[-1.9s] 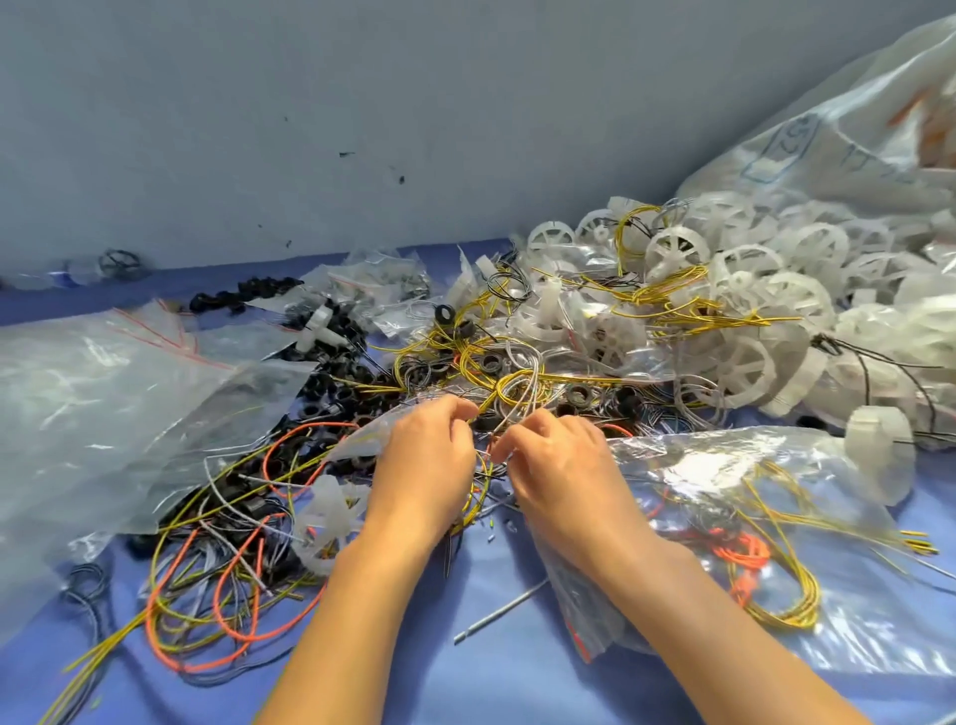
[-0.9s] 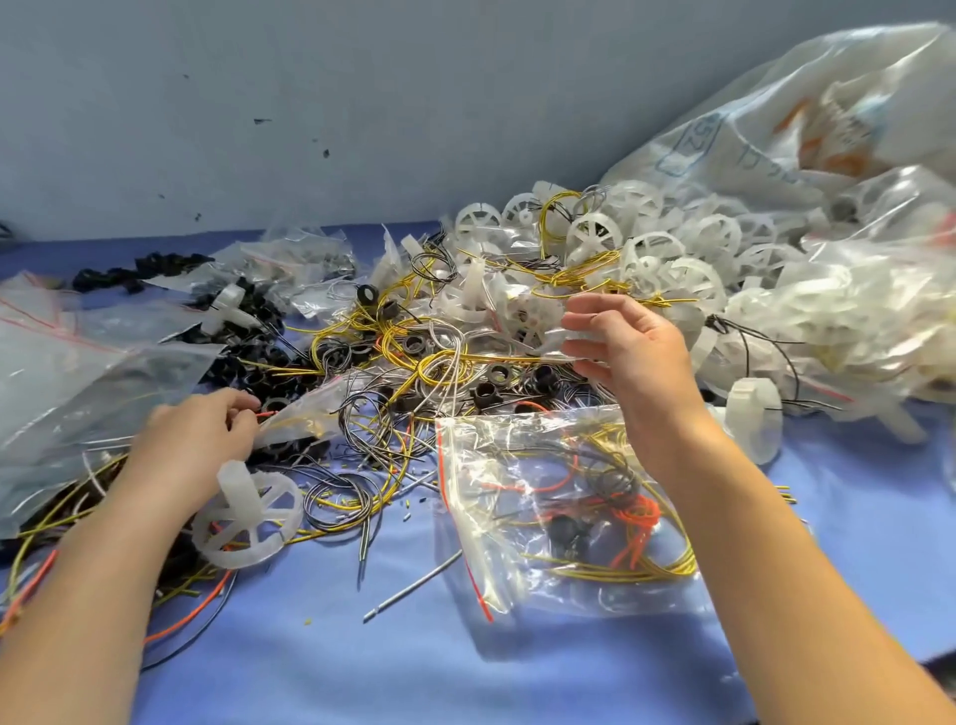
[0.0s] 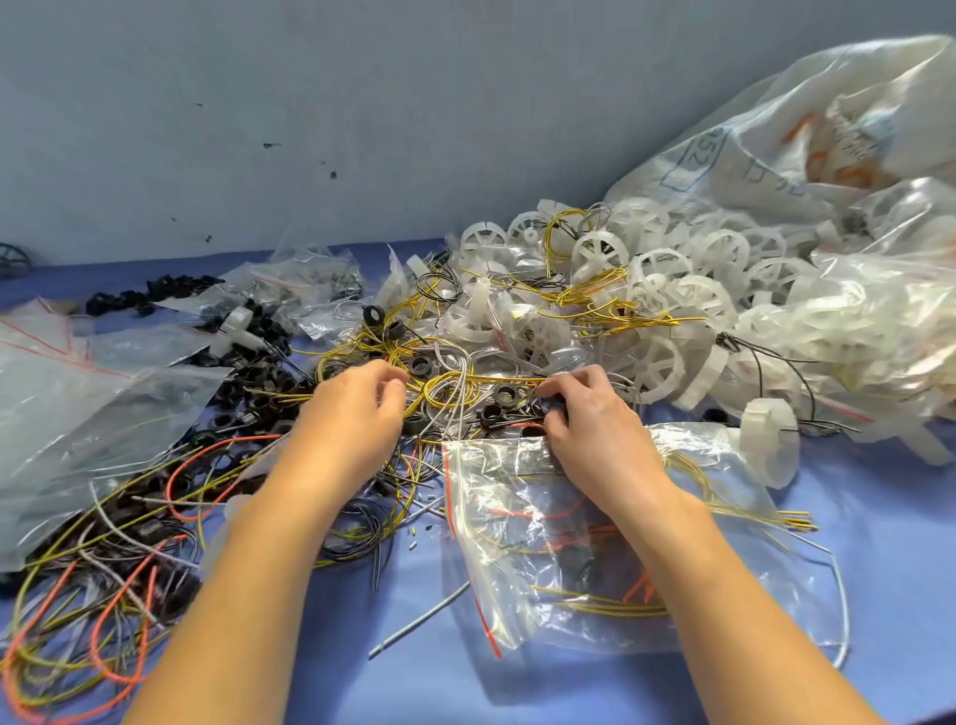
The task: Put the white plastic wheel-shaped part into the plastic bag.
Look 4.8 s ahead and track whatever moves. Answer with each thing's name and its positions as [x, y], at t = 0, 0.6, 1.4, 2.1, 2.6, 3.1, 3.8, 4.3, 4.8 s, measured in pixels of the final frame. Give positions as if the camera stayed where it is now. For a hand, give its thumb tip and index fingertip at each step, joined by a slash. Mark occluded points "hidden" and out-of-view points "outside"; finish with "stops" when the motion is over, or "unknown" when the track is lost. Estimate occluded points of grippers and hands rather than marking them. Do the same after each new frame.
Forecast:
large clear zip bag with cables: [575, 538] [575, 538] [575, 538] [619, 540] [631, 535] [646, 533] [572, 524] [559, 497] [522, 519]
white plastic wheel with stem: [651, 368] [643, 348] [627, 314] [380, 426] [495, 480] [506, 470] [472, 484] [514, 479] [550, 474]
left hand: [394, 377]/[408, 376] [519, 363]/[523, 357] [571, 336]/[588, 314] [378, 450]/[404, 419] [449, 465]/[471, 459] [461, 442]/[480, 472] [446, 434]/[463, 469] unknown
right hand: [551, 404]/[541, 389] [664, 364]/[679, 347] [642, 318]/[632, 289] [483, 503]/[443, 503] [512, 426]/[496, 435] [536, 402]/[508, 408] [487, 403]/[455, 407] [423, 445]/[399, 447] [565, 373]/[535, 346]

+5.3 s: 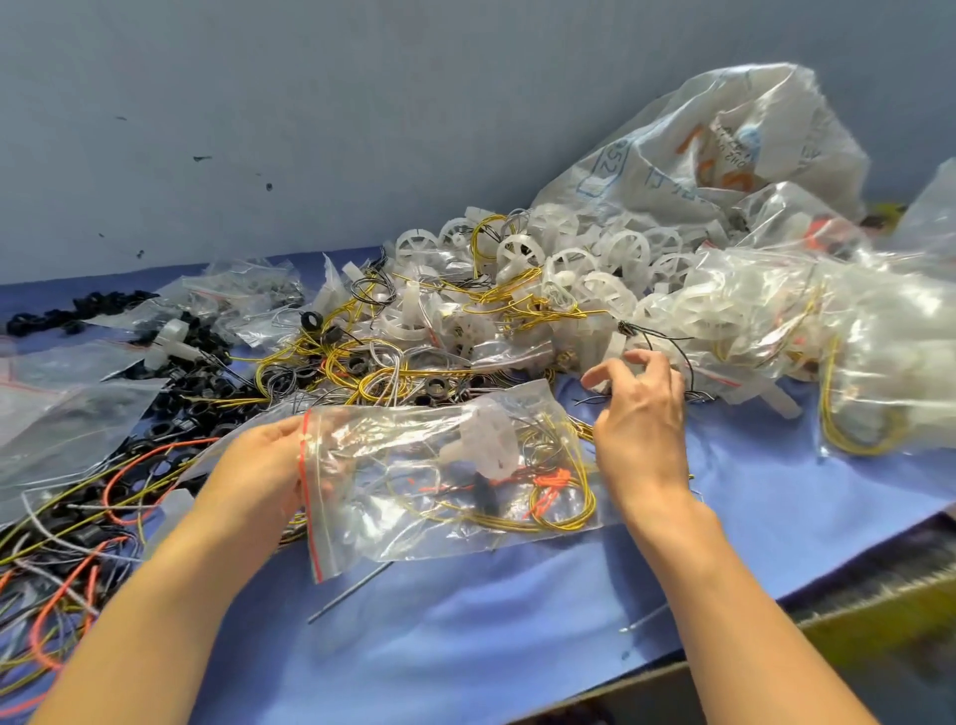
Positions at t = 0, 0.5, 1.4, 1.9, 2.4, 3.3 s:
large clear zip bag with cables: [456, 478] [453, 482] [453, 482] [466, 479] [478, 464] [456, 483]
white plastic wheel with stem: [639, 386] [511, 319] [285, 351] [214, 363] [311, 452] [420, 448]
left hand: [343, 434]/[353, 420] [360, 334]/[369, 309] [277, 384]/[294, 404] [231, 383]/[249, 372] [291, 426]/[309, 442] [380, 457]/[385, 455]
right hand: [626, 409]/[594, 383] [524, 291]/[511, 263] [434, 345]/[400, 325] [349, 490]/[288, 475] [392, 408]/[360, 409] [451, 405]/[430, 394]

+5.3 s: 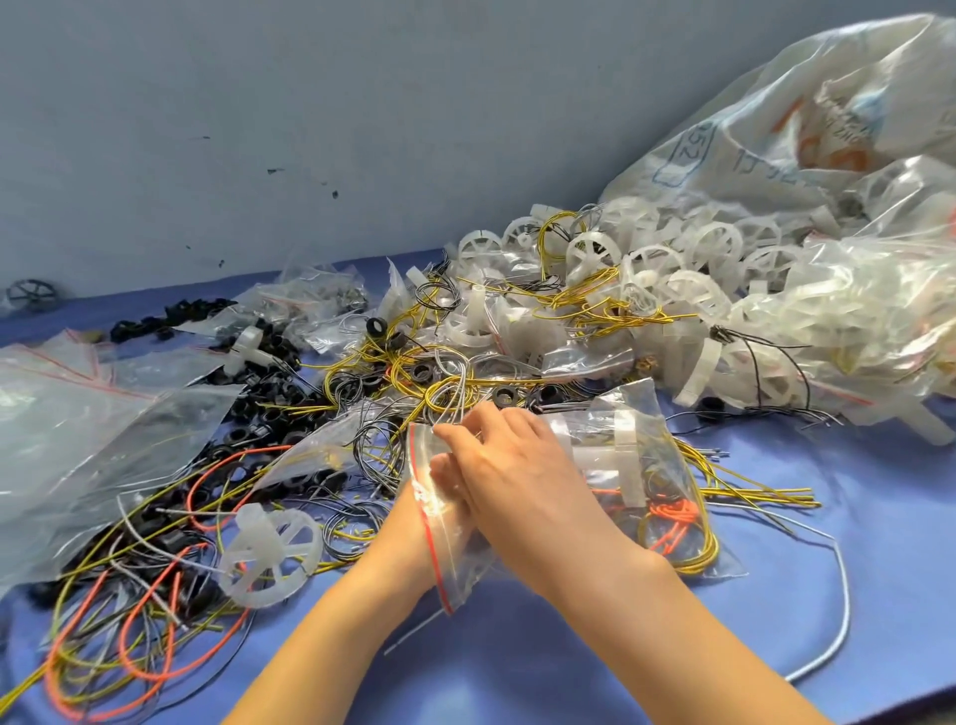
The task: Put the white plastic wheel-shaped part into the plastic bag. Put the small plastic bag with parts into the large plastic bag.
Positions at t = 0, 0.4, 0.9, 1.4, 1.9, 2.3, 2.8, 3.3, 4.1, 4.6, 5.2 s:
large clear zip bag with cables: [568, 493] [558, 496] [535, 504] [513, 517] [511, 505] stops
small zip bag with metal parts: [318, 451] [318, 451] [318, 451] [318, 451] [318, 451] [347, 426] [300, 377] [323, 375] [274, 331] [418, 313] [518, 293]
right hand: [452, 466]/[449, 446] [460, 482]/[421, 421] [426, 454]/[410, 430] [429, 439]/[408, 428] [523, 365]/[495, 351] [538, 349]/[511, 338] [513, 366]/[485, 350] [366, 390]/[366, 353] [408, 337]/[386, 360] [438, 355]/[436, 350] [500, 352]/[507, 349]

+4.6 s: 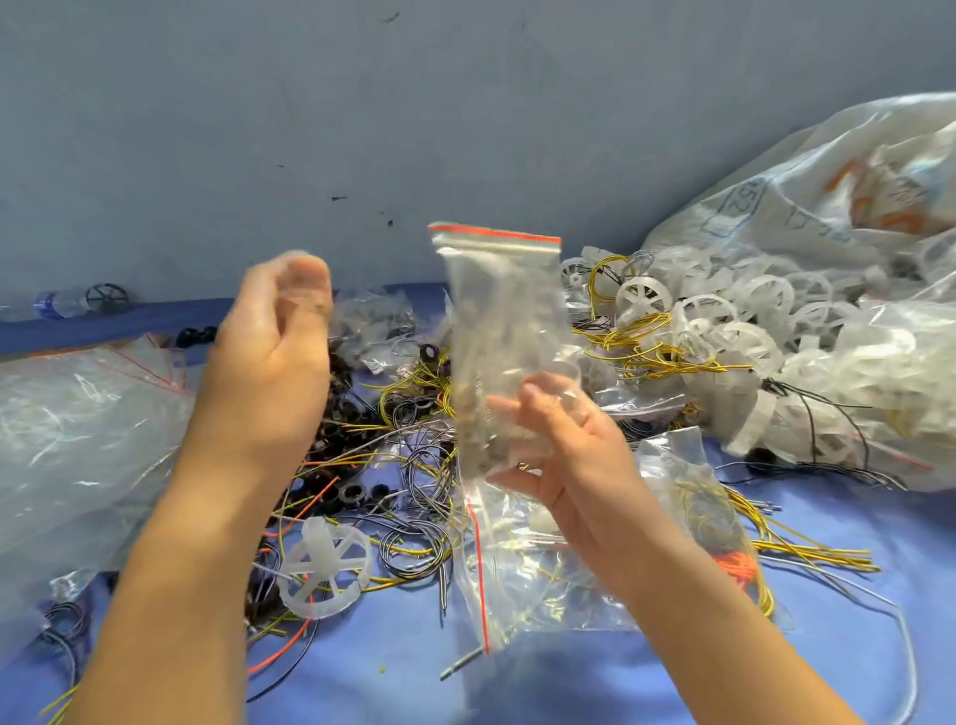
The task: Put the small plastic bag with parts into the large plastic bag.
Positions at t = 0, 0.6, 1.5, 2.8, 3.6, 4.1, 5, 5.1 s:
small zip bag with metal parts: [505, 351] [611, 340] [557, 364] [520, 338] [534, 380] [532, 368] [541, 371] [544, 373]
left hand: [325, 259]/[343, 269] [544, 399]/[547, 414] [458, 359]/[477, 371] [508, 409]/[521, 403] [513, 421]/[527, 419] [519, 428]/[520, 404] [504, 420]/[522, 410] [518, 422]/[532, 408]
right hand: [516, 390]/[514, 385] [569, 391]/[576, 388] [567, 362]/[561, 367] [534, 420]/[529, 405] [528, 452]/[524, 421] [539, 425]/[536, 422] [550, 409]/[536, 414] [554, 405]/[537, 409]

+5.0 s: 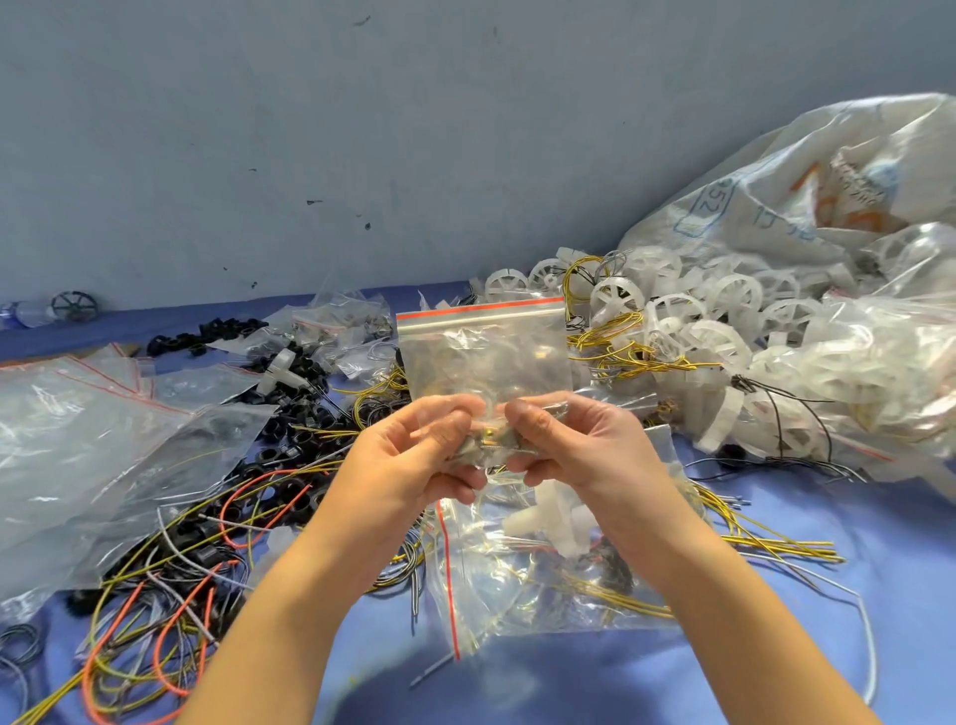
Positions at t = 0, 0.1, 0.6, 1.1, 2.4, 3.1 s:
small zip bag with metal parts: [487, 374] [489, 375] [480, 385] [488, 409] [486, 418] [378, 489]
left hand: [468, 423]/[487, 413] [482, 425]/[498, 410] [464, 413]/[472, 433] [478, 429]/[485, 414] [487, 431]/[492, 421] [354, 496]/[362, 479]
right hand: [514, 411]/[501, 417] [518, 407]/[502, 411] [496, 435]/[499, 397] [505, 415]/[502, 397] [492, 432]/[495, 412] [430, 429]/[425, 432]

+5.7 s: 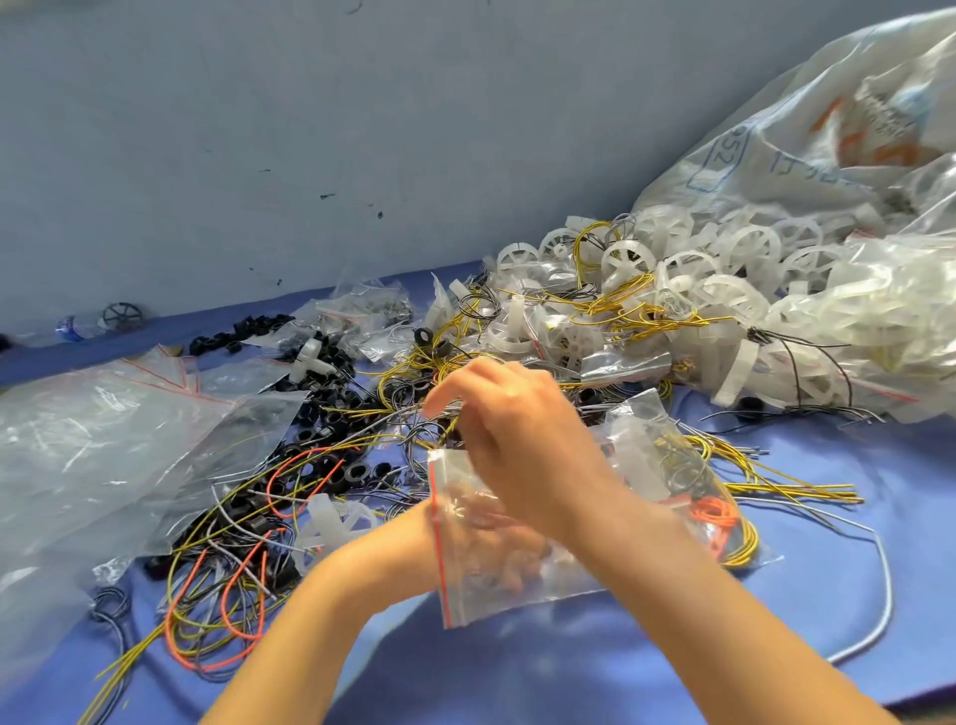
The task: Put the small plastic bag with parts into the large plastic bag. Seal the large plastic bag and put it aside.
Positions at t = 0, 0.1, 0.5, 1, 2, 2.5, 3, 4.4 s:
large clear zip bag with cables: [583, 516] [587, 515] [583, 516] [531, 400] [515, 441] [515, 445] [510, 397] [524, 399]
white plastic wheel with stem: hidden hidden hidden [574, 429] [543, 470] [544, 476] [540, 438] [553, 442]
small zip bag with metal parts: hidden [566, 557] [566, 557] [525, 481] [469, 467] [471, 469] [470, 448] [484, 449]
right hand: [465, 407]/[427, 409] [479, 401]/[450, 387] [430, 451]/[434, 445] [529, 253]/[512, 199] [554, 296]/[533, 312] [554, 294]/[536, 306] [574, 240]/[552, 260] [451, 261]/[459, 273]

